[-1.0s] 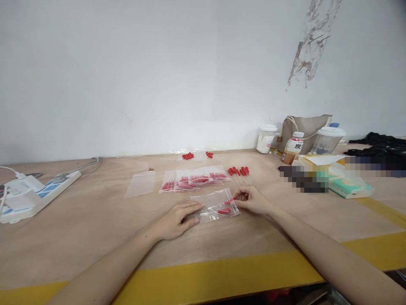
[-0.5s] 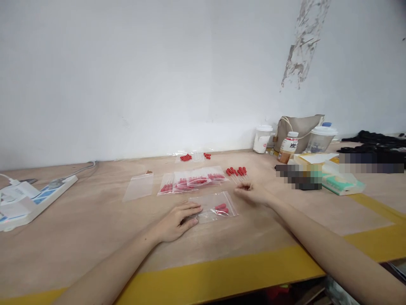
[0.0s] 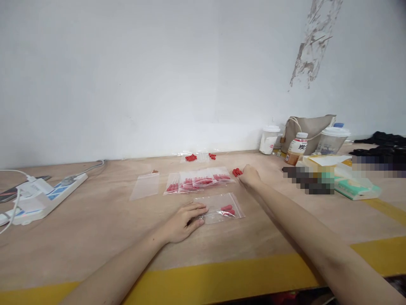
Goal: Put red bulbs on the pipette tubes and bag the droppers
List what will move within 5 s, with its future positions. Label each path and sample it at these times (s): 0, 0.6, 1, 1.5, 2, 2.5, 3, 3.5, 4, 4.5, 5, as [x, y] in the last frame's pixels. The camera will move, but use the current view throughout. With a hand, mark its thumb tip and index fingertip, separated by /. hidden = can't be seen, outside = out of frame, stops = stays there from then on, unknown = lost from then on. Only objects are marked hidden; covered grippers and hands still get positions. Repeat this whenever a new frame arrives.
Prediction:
dropper with red bulb: hidden [250, 187] [231, 198] [224, 205] [219, 205] [219, 205] [219, 205] [219, 205] hidden hidden hidden
dropper with red bulb: hidden hidden hidden hidden hidden hidden [249, 184] [239, 192] [223, 201] [217, 202] [214, 200]
right hand: [238, 176]/[243, 172] [247, 183]/[256, 172] [240, 191]/[241, 191] [234, 202]/[234, 200] [236, 195]/[236, 197] [236, 178]/[237, 175] [246, 183]/[253, 170] [239, 187]/[246, 185] [231, 196]/[233, 194] [232, 194]/[231, 194] [240, 176]/[242, 177]

